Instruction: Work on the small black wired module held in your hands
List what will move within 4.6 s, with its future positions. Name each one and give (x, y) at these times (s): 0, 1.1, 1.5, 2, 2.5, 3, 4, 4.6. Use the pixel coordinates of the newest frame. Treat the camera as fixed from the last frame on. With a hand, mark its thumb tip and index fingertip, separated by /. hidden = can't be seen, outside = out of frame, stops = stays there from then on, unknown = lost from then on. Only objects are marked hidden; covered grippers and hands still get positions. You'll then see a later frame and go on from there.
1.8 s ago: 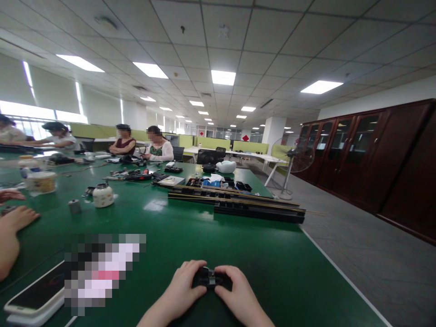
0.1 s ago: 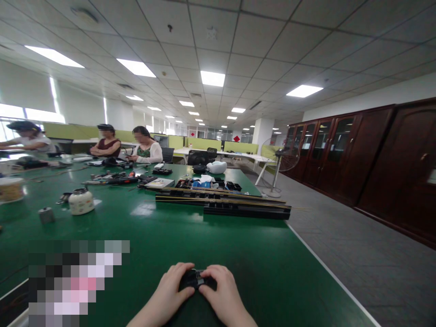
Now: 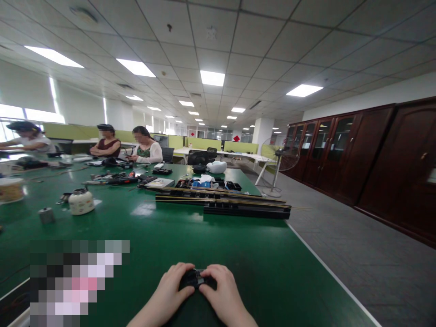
small black wired module: (196, 279) (196, 278) (196, 279) (196, 278) (193, 280) (194, 280) (196, 278) (200, 266)
small black and silver clip part: (200, 279) (230, 251) (222, 254) (206, 274) (198, 279) (198, 279) (199, 278) (202, 266)
left hand: (188, 291)/(196, 270) (187, 291)/(195, 270) (187, 291)/(196, 270) (187, 290)/(195, 270) (187, 290)/(195, 270) (189, 288)/(196, 269) (188, 283)/(195, 267) (192, 272)/(196, 255)
right hand: (203, 287)/(200, 278) (229, 254)/(230, 246) (224, 257)/(222, 249) (208, 279)/(205, 271) (200, 290)/(196, 280) (202, 291)/(196, 281) (203, 286)/(197, 276) (205, 275)/(208, 255)

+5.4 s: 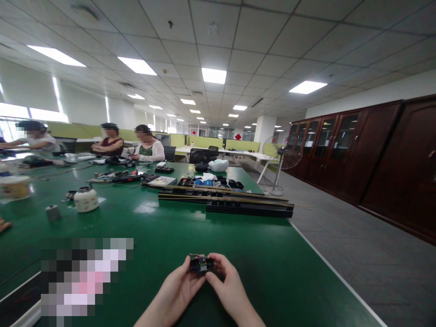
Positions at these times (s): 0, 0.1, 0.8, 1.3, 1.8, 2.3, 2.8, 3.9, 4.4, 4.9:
small black and silver clip part: (204, 264) (203, 264) (199, 271) (199, 271) (199, 272) (200, 273) (201, 271) (206, 267) (222, 255) (230, 250)
right hand: (208, 275)/(207, 257) (208, 276)/(206, 257) (208, 281)/(202, 258) (207, 280)/(199, 263) (205, 286)/(198, 272) (206, 286)/(198, 276) (205, 282)/(198, 272) (208, 271)/(205, 263) (222, 258)/(220, 249) (230, 254)/(228, 244)

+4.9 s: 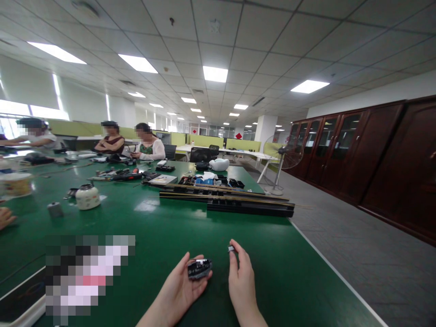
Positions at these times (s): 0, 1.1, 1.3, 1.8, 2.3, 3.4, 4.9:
small black and silver clip part: (232, 249) (214, 262) (207, 266) (202, 274) stops
left hand: (194, 255)/(201, 256) (193, 252)/(200, 256) (194, 254)/(200, 258) (197, 256)/(201, 262) (199, 258)/(203, 265) (196, 285)/(200, 267) (190, 285)/(199, 267)
right hand: (232, 252)/(229, 243) (215, 266)/(212, 258) (210, 270)/(206, 263) (204, 282)/(199, 275) (207, 283)/(200, 278) (211, 286)/(202, 274) (216, 277)/(209, 265)

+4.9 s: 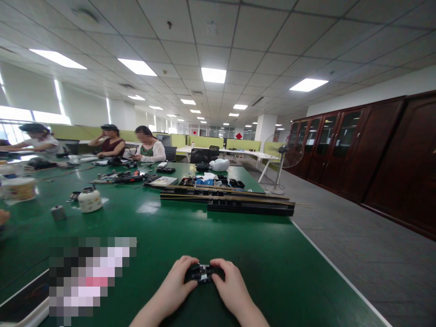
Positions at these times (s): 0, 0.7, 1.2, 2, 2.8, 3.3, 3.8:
small black and silver clip part: (204, 273) (204, 271) (204, 273) (205, 273) (209, 267) (232, 249) (240, 245)
right hand: (217, 276)/(209, 264) (219, 271)/(210, 264) (214, 271)/(208, 266) (208, 284)/(204, 274) (212, 271)/(209, 264) (231, 251)/(232, 244) (239, 247)/(243, 238)

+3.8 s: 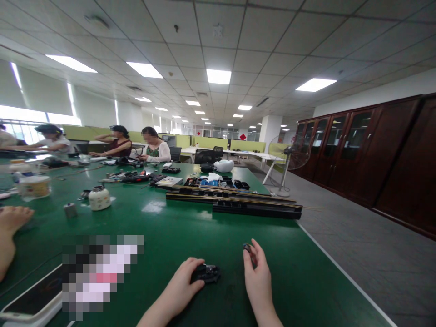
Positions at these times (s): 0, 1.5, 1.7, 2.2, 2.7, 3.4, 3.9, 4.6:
small black and silver clip part: (247, 247) (211, 276) (210, 276) (210, 275) (210, 275) (209, 266) (211, 264) (209, 273)
left hand: (200, 284)/(205, 263) (200, 285)/(207, 266) (200, 284)/(207, 265) (198, 285)/(207, 262) (198, 285)/(205, 266) (203, 280)/(205, 260) (208, 273)/(206, 258) (199, 282)/(206, 263)
right hand: (246, 249)/(250, 240) (211, 282)/(207, 275) (212, 284)/(208, 275) (219, 286)/(214, 264) (219, 283)/(215, 264) (218, 274)/(216, 259) (219, 271)/(216, 258) (218, 279)/(216, 262)

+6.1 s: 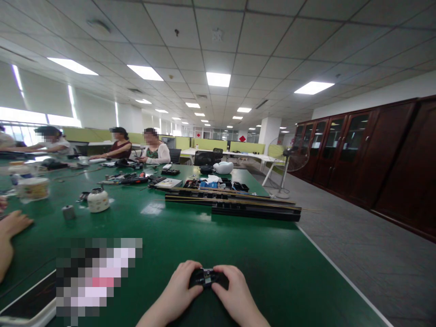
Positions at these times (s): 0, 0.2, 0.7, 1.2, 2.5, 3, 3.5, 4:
small black and silver clip part: (208, 277) (208, 278) (208, 280) (208, 281) (210, 276) (229, 257) (248, 248) (226, 266)
right hand: (217, 285)/(213, 270) (217, 285)/(213, 272) (213, 292)/(208, 276) (211, 292)/(208, 281) (213, 282)/(209, 274) (230, 260)/(230, 250) (248, 251)/(250, 242) (226, 270)/(224, 263)

